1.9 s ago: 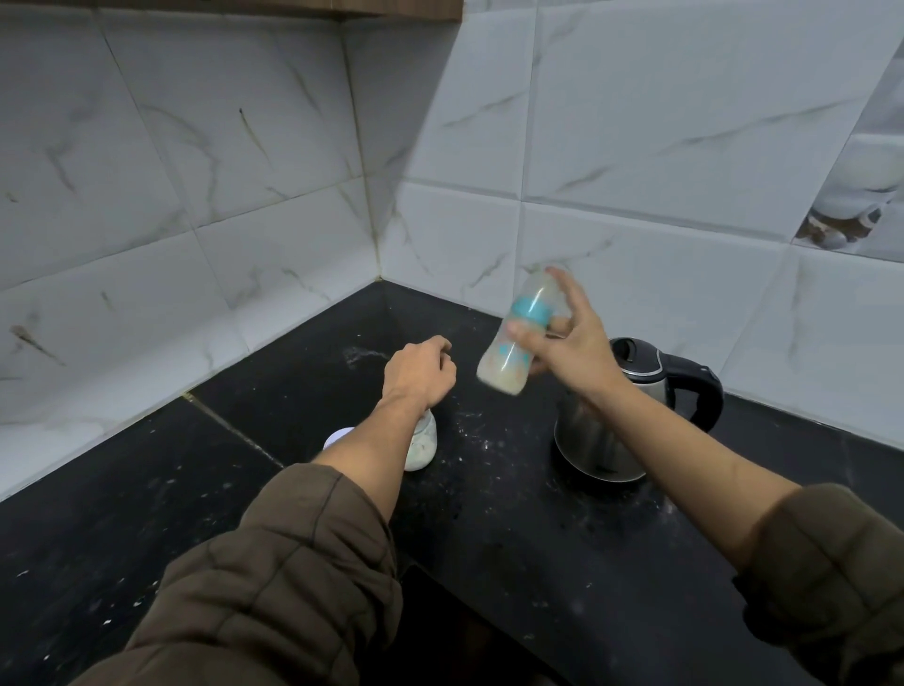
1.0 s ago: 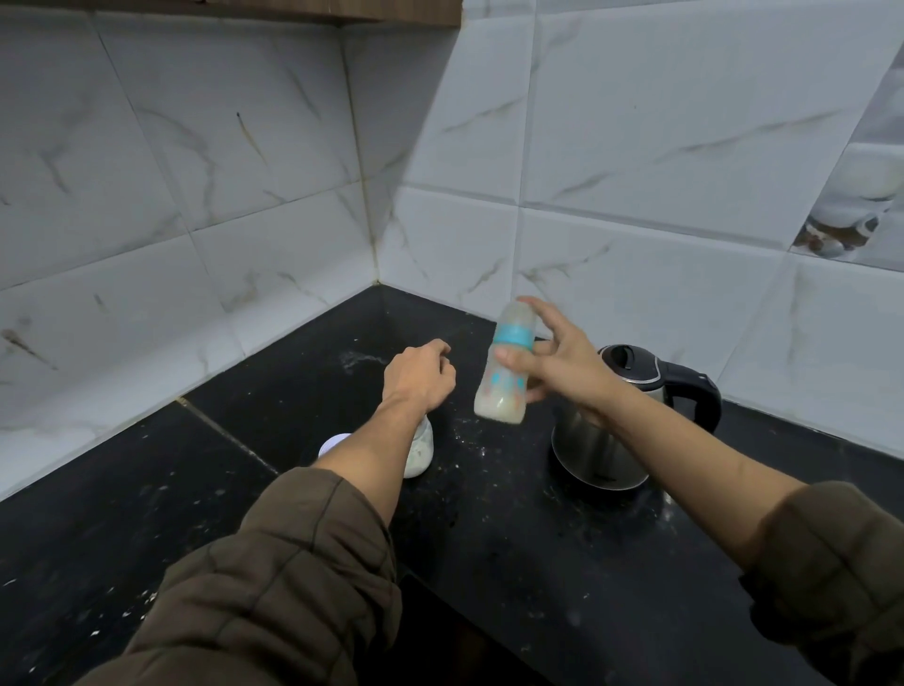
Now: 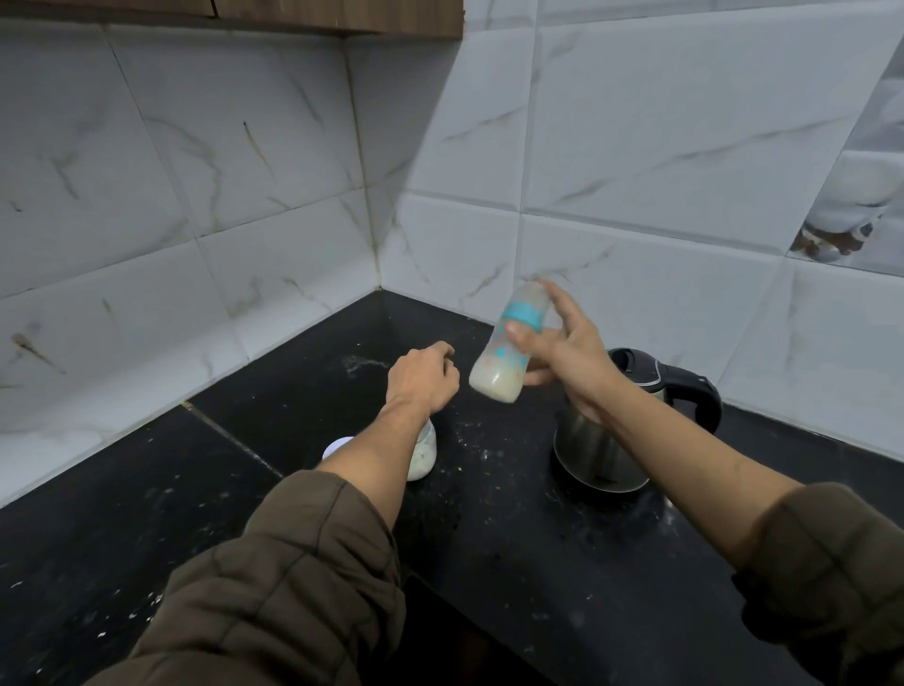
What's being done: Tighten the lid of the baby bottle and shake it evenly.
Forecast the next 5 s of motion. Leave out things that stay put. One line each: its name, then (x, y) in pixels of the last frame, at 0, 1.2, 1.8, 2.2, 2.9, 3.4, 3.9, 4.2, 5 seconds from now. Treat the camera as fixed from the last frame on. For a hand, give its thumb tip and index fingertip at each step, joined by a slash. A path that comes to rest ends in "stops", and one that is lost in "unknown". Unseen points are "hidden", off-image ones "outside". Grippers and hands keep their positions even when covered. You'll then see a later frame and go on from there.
baby bottle with teal ring: (510, 342) (510, 341) (518, 334) (547, 305) (518, 340) (515, 332) (515, 325) (520, 326) (554, 305)
right hand: (513, 320)/(546, 281) (518, 315)/(534, 293) (529, 303)/(527, 302) (551, 285)/(580, 266) (514, 333)/(535, 272) (519, 314)/(551, 260) (517, 314)/(550, 262) (518, 315)/(546, 271) (552, 290)/(588, 266)

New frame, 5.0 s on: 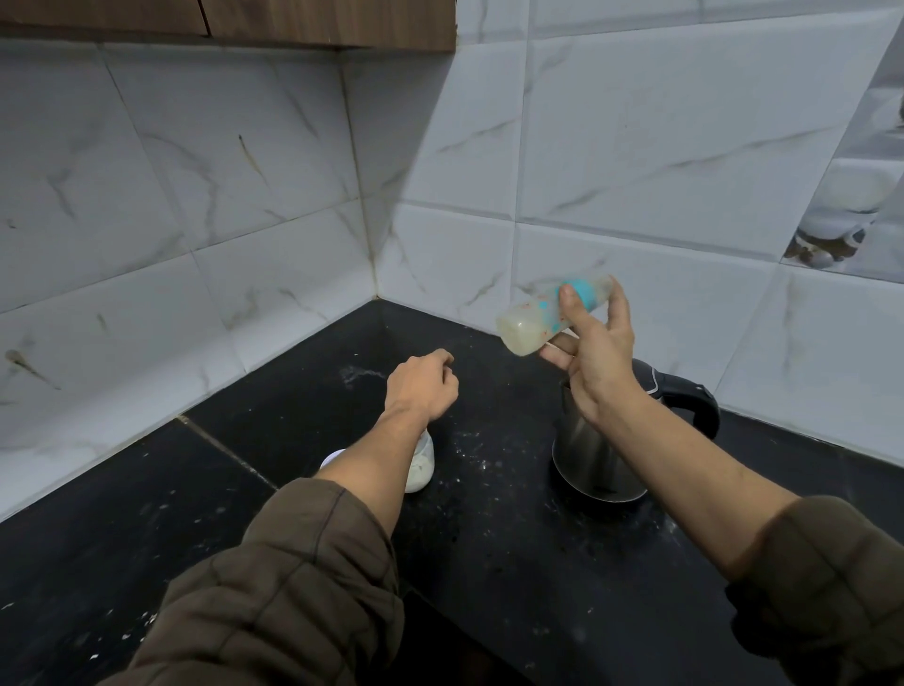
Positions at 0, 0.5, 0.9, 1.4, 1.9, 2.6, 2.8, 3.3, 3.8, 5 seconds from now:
baby bottle with teal ring: (549, 315) (538, 316) (540, 319) (546, 311) (536, 319) (515, 350) (549, 319) (529, 333) (522, 327) (518, 333)
right hand: (547, 301)/(583, 276) (542, 295)/(577, 276) (544, 301)/(578, 279) (543, 295)/(577, 276) (541, 298)/(578, 280) (521, 328)/(549, 281) (545, 303)/(582, 283) (536, 309)/(567, 288) (523, 309)/(551, 287) (531, 305)/(560, 280)

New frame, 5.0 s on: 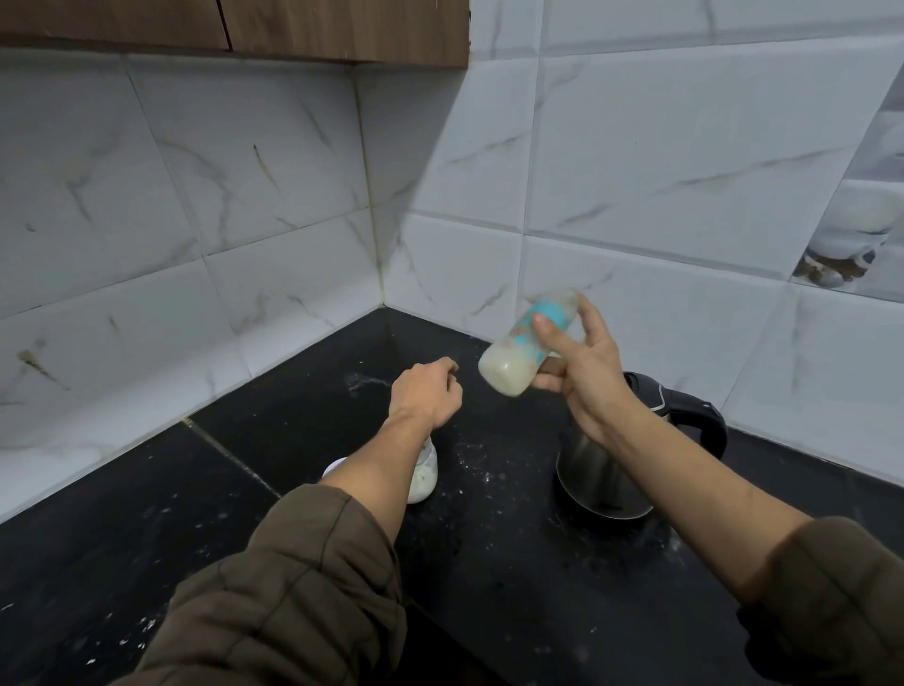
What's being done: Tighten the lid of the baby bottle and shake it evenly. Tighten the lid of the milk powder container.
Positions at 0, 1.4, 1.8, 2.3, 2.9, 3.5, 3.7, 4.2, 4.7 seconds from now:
baby bottle with teal ring: (527, 347) (519, 477) (519, 485) (492, 482) stops
round lavender jar lid: (335, 467) (335, 467) (335, 467) (335, 467) (324, 473) (325, 387) (357, 371) (403, 422) (396, 439)
left hand: (451, 378)/(453, 366) (441, 405)/(444, 394) (433, 405)/(436, 394) (374, 379)/(377, 366) (299, 398)/(303, 389) (315, 392)/(319, 384) (336, 397)/(339, 387) (394, 477)/(382, 431) (416, 480)/(394, 445)
right hand: (539, 319)/(568, 295) (504, 491)/(524, 445) (498, 501)/(528, 452) (416, 396)/(420, 380) (348, 486)/(326, 456) (333, 419)/(345, 383) (358, 389)/(389, 367) (395, 448)/(423, 432) (390, 462)/(414, 420)

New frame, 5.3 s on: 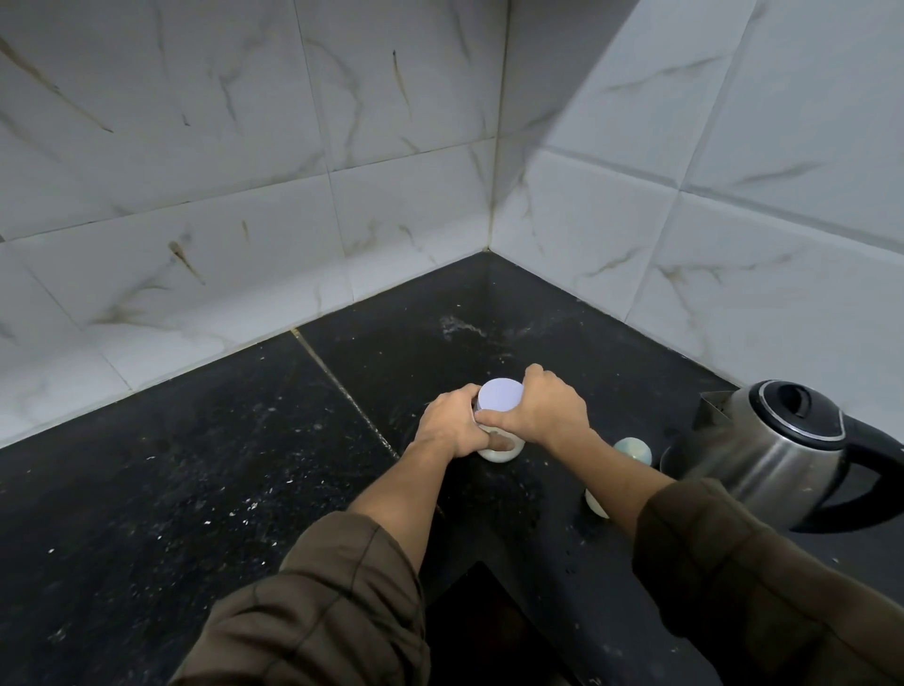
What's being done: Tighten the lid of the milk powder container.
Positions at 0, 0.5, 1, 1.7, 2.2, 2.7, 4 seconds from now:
glass milk powder jar: (499, 437) (500, 435) (500, 437) (501, 439) (501, 439) (499, 445) (602, 421)
round lavender jar lid: (500, 396) (497, 398) (497, 399) (495, 398) (495, 398) (494, 395) (617, 379)
left hand: (513, 446)/(486, 408) (511, 445)/(484, 407) (514, 445)/(484, 409) (513, 444)/(484, 406) (513, 443)/(487, 409) (505, 436)/(489, 417) (553, 363)/(536, 335)
right hand: (479, 412)/(525, 388) (490, 422)/(507, 385) (493, 421)/(495, 368) (488, 418)/(506, 384) (485, 414)/(507, 385) (482, 402)/(517, 387) (591, 383)/(637, 368)

